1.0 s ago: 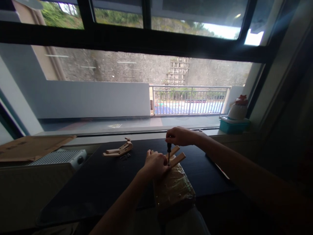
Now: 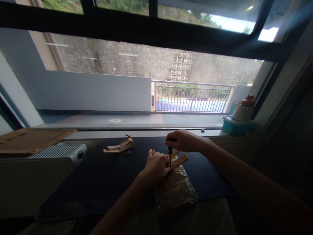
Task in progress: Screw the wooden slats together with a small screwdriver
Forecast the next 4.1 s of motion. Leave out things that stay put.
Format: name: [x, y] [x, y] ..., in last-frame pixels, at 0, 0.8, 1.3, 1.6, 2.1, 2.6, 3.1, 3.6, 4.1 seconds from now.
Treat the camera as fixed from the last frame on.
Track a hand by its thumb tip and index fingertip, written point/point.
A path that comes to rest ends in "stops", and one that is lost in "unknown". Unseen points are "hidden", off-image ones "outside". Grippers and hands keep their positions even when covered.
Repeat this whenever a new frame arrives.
small black-handled screwdriver: [170, 150] [168, 153] [171, 154] [174, 161] [174, 160] [175, 161] [177, 158] [175, 151] [172, 151]
left hand: [172, 167]/[169, 169] [171, 167]/[168, 170] [173, 169]/[169, 170] [173, 170]/[169, 167] [173, 170]/[169, 169] [171, 168]/[169, 161] [172, 169]/[169, 166] [171, 168]/[169, 171] [168, 167]/[170, 166]
right hand: [167, 145]/[168, 146] [163, 146]/[163, 148] [169, 148]/[169, 151] [173, 155]/[173, 157] [174, 154]/[174, 157] [175, 156]/[174, 158] [178, 153]/[177, 156] [177, 149]/[175, 150] [173, 149]/[172, 151]

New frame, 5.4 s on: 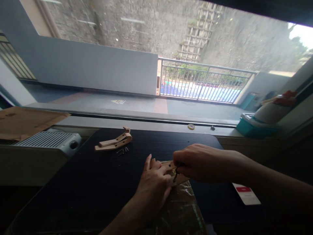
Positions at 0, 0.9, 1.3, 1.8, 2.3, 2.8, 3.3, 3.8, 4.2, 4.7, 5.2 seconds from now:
right hand: [180, 169]/[183, 172] [181, 168]/[185, 173] [182, 168]/[181, 167] [177, 161]/[181, 161] [180, 165]/[177, 162] [182, 167]/[176, 161] [177, 166]/[174, 158] [176, 163]/[176, 161] [178, 163]/[174, 159] [177, 163]/[171, 157] [177, 162]/[172, 155]

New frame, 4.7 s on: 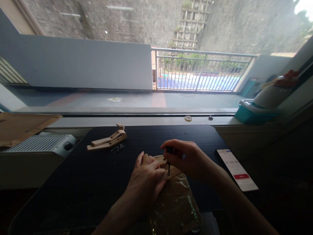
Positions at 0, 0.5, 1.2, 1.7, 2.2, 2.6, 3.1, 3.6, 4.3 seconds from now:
right hand: [166, 158]/[161, 152] [167, 157]/[162, 150] [169, 158]/[163, 151] [170, 158]/[164, 150] [169, 154]/[166, 149] [170, 156]/[166, 151] [170, 156]/[164, 151] [170, 157]/[169, 153] [164, 156]/[167, 156]

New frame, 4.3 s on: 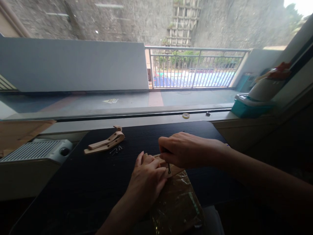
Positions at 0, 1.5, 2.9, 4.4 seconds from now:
right hand: [163, 155]/[166, 154] [168, 156]/[173, 159] [162, 159]/[167, 163] [165, 157]/[169, 158]

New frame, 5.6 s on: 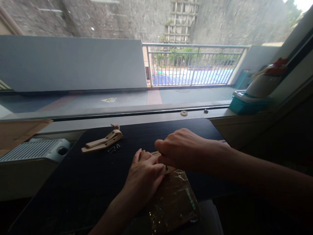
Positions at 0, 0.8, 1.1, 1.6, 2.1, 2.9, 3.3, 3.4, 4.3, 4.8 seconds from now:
left hand: [162, 172]/[167, 174] [148, 176]/[152, 159] [146, 181]/[147, 162] [151, 178]/[151, 162] [153, 175]/[153, 161] [153, 175]/[153, 163] stops
right hand: [164, 156]/[167, 156] [164, 157]/[166, 153] [166, 157]/[168, 155] [168, 157]/[171, 158] [173, 156]/[174, 161] [172, 157]/[172, 157] [172, 155]/[172, 161] [170, 155]/[172, 160] [171, 155]/[173, 158] [174, 158]/[175, 159]

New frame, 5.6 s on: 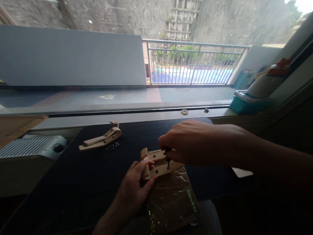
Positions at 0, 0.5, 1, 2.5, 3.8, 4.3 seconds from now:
right hand: [173, 153]/[178, 157] [173, 154]/[177, 157] [175, 156]/[178, 158] [177, 156]/[181, 160] [176, 155]/[180, 158] [178, 159]/[179, 163]

